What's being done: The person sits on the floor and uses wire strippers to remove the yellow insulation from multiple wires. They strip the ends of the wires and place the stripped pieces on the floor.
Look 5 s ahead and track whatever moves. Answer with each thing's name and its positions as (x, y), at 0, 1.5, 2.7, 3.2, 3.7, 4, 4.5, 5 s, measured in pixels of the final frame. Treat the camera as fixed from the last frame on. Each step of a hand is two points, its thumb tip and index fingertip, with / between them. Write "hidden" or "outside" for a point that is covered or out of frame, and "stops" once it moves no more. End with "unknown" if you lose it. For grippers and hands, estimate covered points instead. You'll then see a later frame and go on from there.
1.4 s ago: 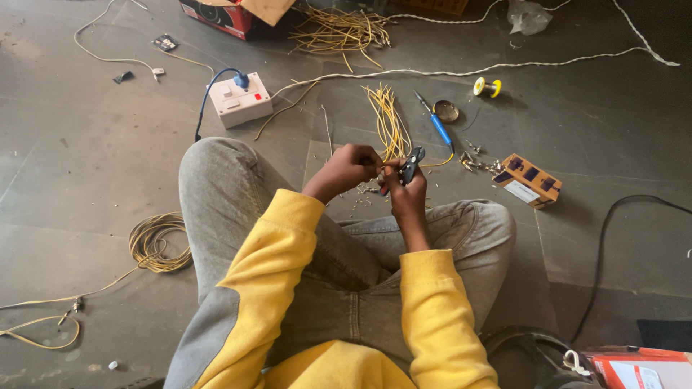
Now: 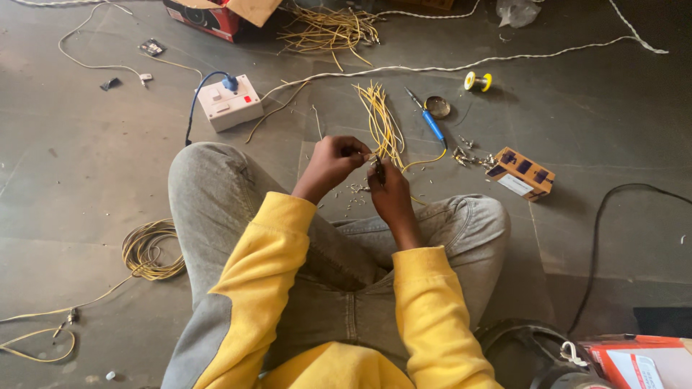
black wire strippers with red handles: (379, 173) (389, 167) (367, 168) (416, 146) (398, 167) (393, 166) (401, 159) (377, 170)
short yellow wire: (370, 155) (370, 150) (327, 94) hidden hidden hidden hidden hidden
short yellow wire: (319, 128) (319, 128) hidden (328, 132) (380, 99) (376, 102) (371, 114) (369, 113)
left hand: (364, 159)/(367, 152) (375, 156)/(366, 148) (321, 95)/(323, 92) (328, 164)/(325, 165) (363, 131)/(365, 132) (364, 135)/(362, 136) (375, 143)/(374, 148) (370, 136)/(371, 141)
right hand: (370, 170)/(377, 170) (375, 165)/(373, 163) (350, 170)/(351, 170) (405, 146)/(407, 144) (384, 152)/(380, 157) (373, 164)/(371, 166) (379, 156)/(378, 156) (368, 166)/(377, 167)

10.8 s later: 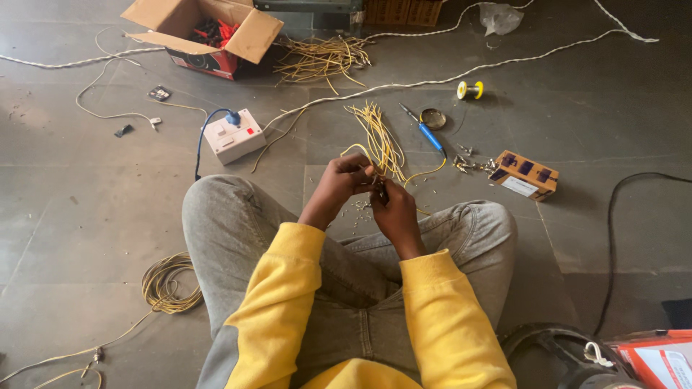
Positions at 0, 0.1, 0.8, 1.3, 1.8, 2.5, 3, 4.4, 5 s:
black wire strippers with red handles: (382, 192) (381, 191) (378, 194) (379, 194) (406, 179) (403, 183) (405, 181) (380, 200) (379, 196)
short yellow wire: (360, 147) (362, 146) (358, 151) (357, 151) (356, 153) (330, 154) (370, 180) (368, 187) (370, 186)
left hand: (371, 168)/(374, 170) (371, 168)/(374, 170) (368, 164)/(371, 170) (366, 162)/(371, 168) (366, 163)/(369, 169) (370, 166)/(367, 175) (372, 186)/(376, 169) (366, 192)/(369, 187) (383, 186)/(367, 186)
right hand: (374, 192)/(379, 187) (374, 191)/(380, 188) (368, 191)/(374, 187) (368, 191)/(376, 188) (385, 178)/(384, 174) (380, 183)/(383, 178) (385, 183)/(384, 181) (371, 199)/(376, 192) (373, 194)/(374, 193)

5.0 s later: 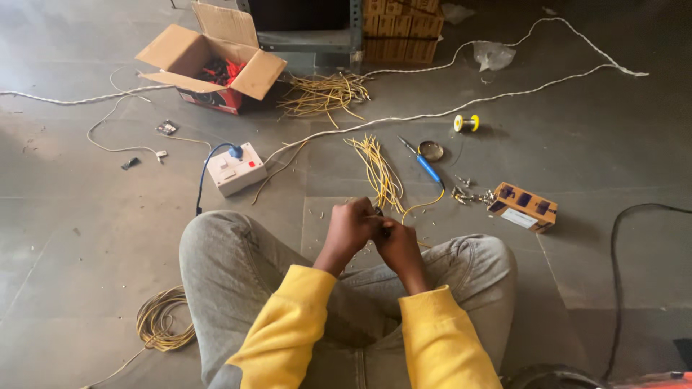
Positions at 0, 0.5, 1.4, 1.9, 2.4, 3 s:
black wire strippers with red handles: (382, 224) (390, 223) (384, 218) (384, 220) (385, 221) (400, 210)
short yellow wire: (373, 215) (374, 214) (375, 207) (375, 209) (374, 207) (373, 197)
left hand: (385, 214)/(370, 214) (379, 211)/(372, 208) (370, 209)/(373, 210) (370, 210)/(371, 209) (377, 213)/(371, 208) (384, 202)/(364, 200)
right hand: (375, 222)/(377, 221) (381, 220)/(385, 216) (375, 219)/(379, 211) (373, 220)/(378, 215) (375, 221)/(376, 215) (384, 213)/(397, 208)

